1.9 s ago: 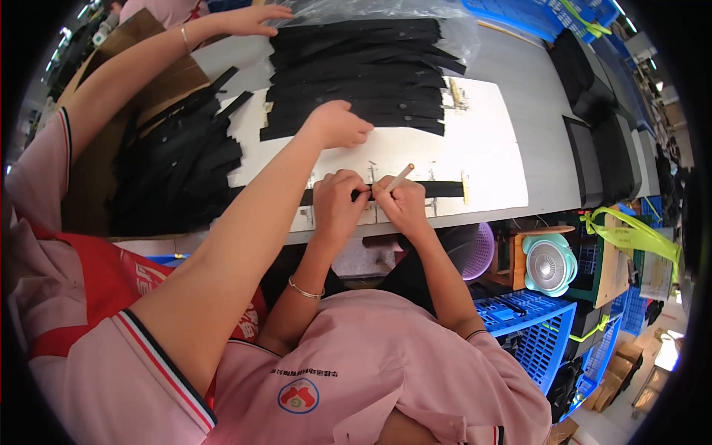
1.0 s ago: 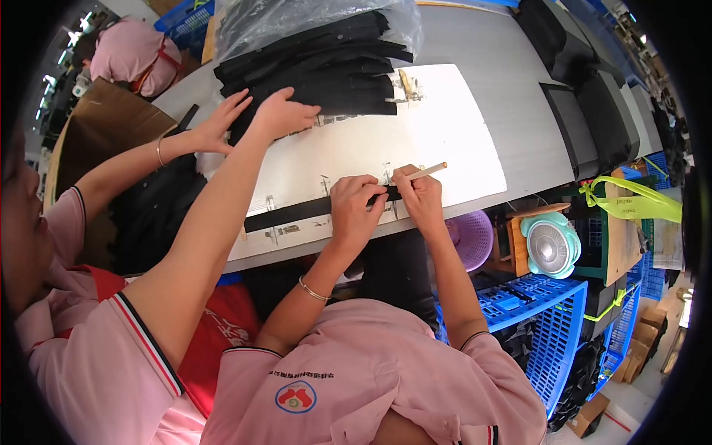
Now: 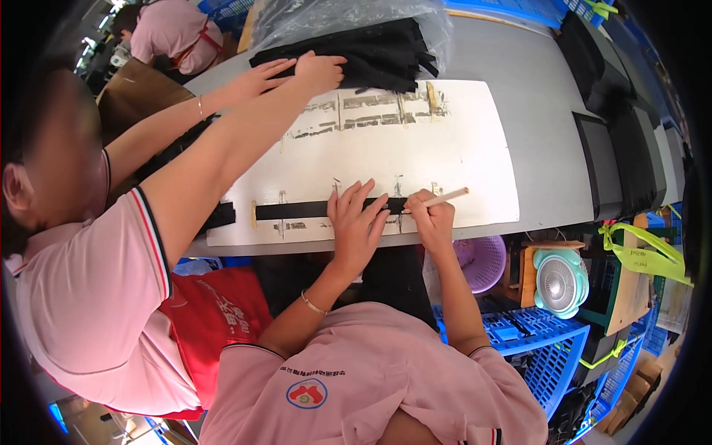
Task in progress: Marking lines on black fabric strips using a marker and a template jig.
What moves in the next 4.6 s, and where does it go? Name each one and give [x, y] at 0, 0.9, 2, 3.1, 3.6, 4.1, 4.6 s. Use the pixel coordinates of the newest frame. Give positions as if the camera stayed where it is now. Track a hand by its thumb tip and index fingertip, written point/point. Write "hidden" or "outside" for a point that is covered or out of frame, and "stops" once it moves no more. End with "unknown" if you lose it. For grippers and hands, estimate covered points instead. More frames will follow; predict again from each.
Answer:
white marker pencil: [441, 199] hidden hidden [395, 238] [416, 244] [427, 237] [423, 237]
black fabric strip: hidden hidden [269, 205] [302, 204] [329, 205] [340, 200] [347, 200]
left hand: [384, 215]/[386, 203] [329, 198]/[329, 183] [341, 187]/[343, 183] [333, 206]/[334, 197] [351, 224]/[350, 207] [333, 213]/[333, 201] [324, 182]/[324, 170]
right hand: [412, 197]/[407, 207] outside/[581, 439] [612, 381]/[612, 375] [378, 210]/[377, 198] [410, 228]/[411, 222] [418, 218]/[421, 216] [417, 219]/[419, 217]

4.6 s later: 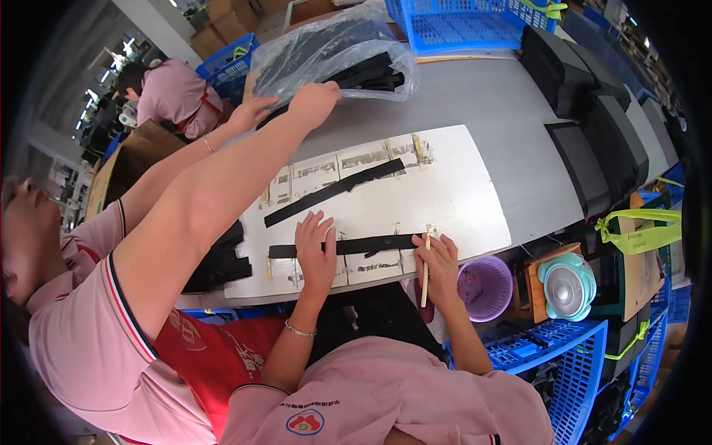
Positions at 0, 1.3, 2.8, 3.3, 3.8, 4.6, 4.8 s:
white marker pencil: [426, 270] [433, 267] [321, 242] [317, 244] [325, 245] [383, 232] [384, 235]
left hand: [332, 233]/[330, 222] [305, 276]/[290, 260] [308, 275]/[291, 260] stops
right hand: [418, 255]/[419, 252] [422, 253]/[423, 250] [300, 251]/[305, 252] [300, 251]/[304, 251] [304, 257]/[310, 261] [360, 234]/[359, 239] [361, 237]/[360, 242]

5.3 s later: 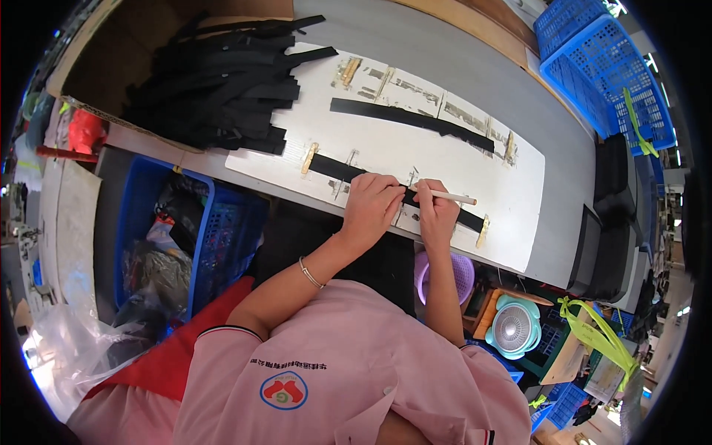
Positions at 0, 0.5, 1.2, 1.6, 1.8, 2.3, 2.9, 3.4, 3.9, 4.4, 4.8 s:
white marker pencil: [447, 196] [442, 195] [491, 221] [483, 220] [489, 225] [505, 238] [512, 131] [556, 184] [576, 219] [576, 263] [595, 220]
clear plastic bag: [153, 234] [153, 234] [153, 234] [153, 234] [153, 234] [153, 234] [153, 234] [519, 93] [524, 118] [516, 143] [485, 150]
left hand: [398, 200]/[404, 188] [398, 198]/[401, 192] [435, 208]/[438, 202] [447, 215]/[451, 210] [446, 215]/[450, 210] [436, 117]/[433, 86] [415, 59]/[385, 30] [418, 29]/[380, 16] [477, 43]/[464, 32] [296, 44]/[309, 31] [452, 67]/[435, 53]
right hand: [423, 183]/[418, 187] [414, 191]/[410, 196] [475, 207]/[466, 210] [463, 207]/[457, 209] [467, 208]/[460, 210] [500, 216]/[492, 207] [474, 110]/[523, 106] [549, 158]/[557, 159] [571, 198]/[571, 196] [577, 254]/[578, 248] [589, 206]/[577, 207]

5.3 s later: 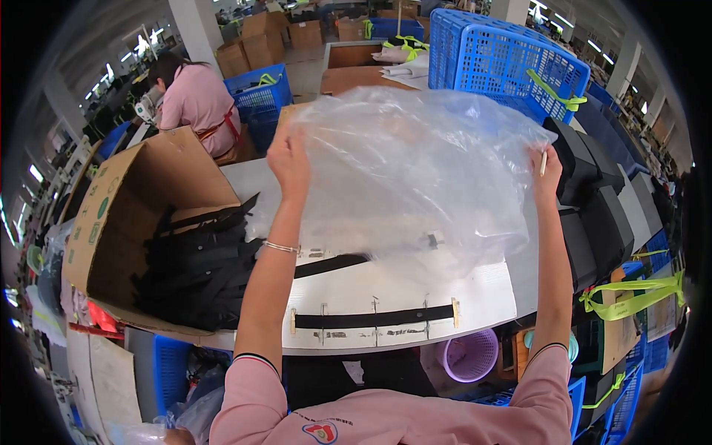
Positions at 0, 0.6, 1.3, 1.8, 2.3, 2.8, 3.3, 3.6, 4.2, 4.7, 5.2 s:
white marker pencil: [543, 164] [444, 204] [447, 206] [414, 224] [428, 235] [402, 222] [497, 249] [525, 242] [536, 235] stops
clear plastic bag: [412, 172] [353, 156] [360, 154] [364, 156] [371, 154] [382, 154] [371, 156] [370, 152] [370, 152] [370, 152] [375, 148]
left hand: [301, 131]/[301, 123] [319, 218]/[304, 192] [278, 153]/[272, 141] [346, 240]/[351, 225] [355, 167]/[335, 134] [372, 195]/[371, 182] [367, 224]/[363, 211] [372, 222]/[366, 208] [367, 205]/[361, 206] [400, 200]/[390, 200] [357, 200]/[351, 192]
right hand: [533, 150]/[534, 151] [433, 203]/[439, 176] [444, 204]/[440, 197] [410, 225]/[410, 212] [426, 231]/[425, 221] [397, 222]/[402, 205] [492, 242]/[504, 242] [509, 233]/[514, 238] [513, 229]/[525, 228] stops

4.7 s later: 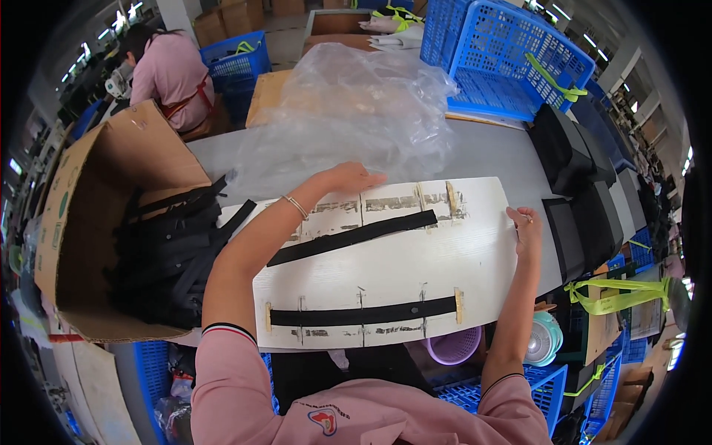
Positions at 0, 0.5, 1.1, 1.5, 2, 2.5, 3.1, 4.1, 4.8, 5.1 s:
white marker pencil: [527, 218] [528, 220] [527, 223] [524, 222] [518, 224] [512, 226] [507, 224] [489, 233] [506, 226] [513, 224]
clear plastic bag: [354, 120] [357, 121] [361, 123] [362, 125] [362, 128] [364, 128] [363, 131] stops
white template board: [363, 267] [362, 268] [364, 268] [362, 270] [358, 271] [353, 273] [351, 276] [359, 277] stops
left hand: [383, 178]/[371, 177] [335, 177]/[328, 168] [336, 189]/[319, 200] [311, 184]/[300, 201] [335, 197]/[320, 205] [348, 199]/[333, 200] [409, 192]/[398, 195] [344, 178]/[349, 155] [335, 192]/[325, 172] [360, 194]/[346, 197]
right hand: [507, 210]/[518, 209] [506, 210]/[515, 209] [506, 213]/[514, 212] [503, 213]/[510, 212] [499, 215]/[507, 214] [493, 217]/[500, 218] [489, 217]/[496, 218] [478, 221]/[491, 221] [488, 219]/[495, 220] [490, 216]/[498, 217]

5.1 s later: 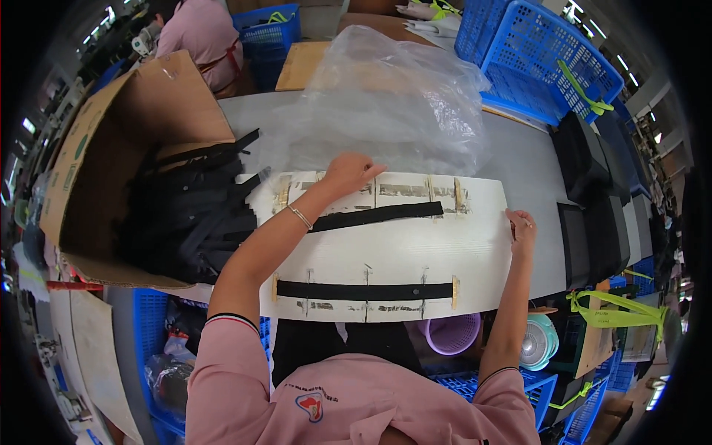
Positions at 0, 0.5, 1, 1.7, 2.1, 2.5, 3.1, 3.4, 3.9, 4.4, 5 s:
white marker pencil: [527, 222] [491, 211] [304, 186] [308, 175] [297, 165] [283, 169] [301, 184] [384, 179] [390, 143] [336, 64] [322, 73]
left hand: [382, 168]/[368, 170] [332, 181]/[327, 180] [282, 184]/[274, 171] [283, 177]/[282, 170] [275, 176]/[277, 168] [270, 178]/[273, 171] [265, 179]/[268, 173] [268, 179]/[270, 171] [273, 182]/[273, 181] [275, 182]/[276, 179] [283, 179]/[283, 176]
right hand: [506, 211]/[514, 214] [480, 196]/[487, 195] [300, 183]/[298, 173] [301, 171]/[301, 162] [284, 161]/[294, 159] [273, 165]/[287, 169] [286, 173]/[297, 170] [369, 169]/[378, 169] [374, 118]/[388, 113] [328, 59]/[337, 53] [327, 69]/[322, 63]

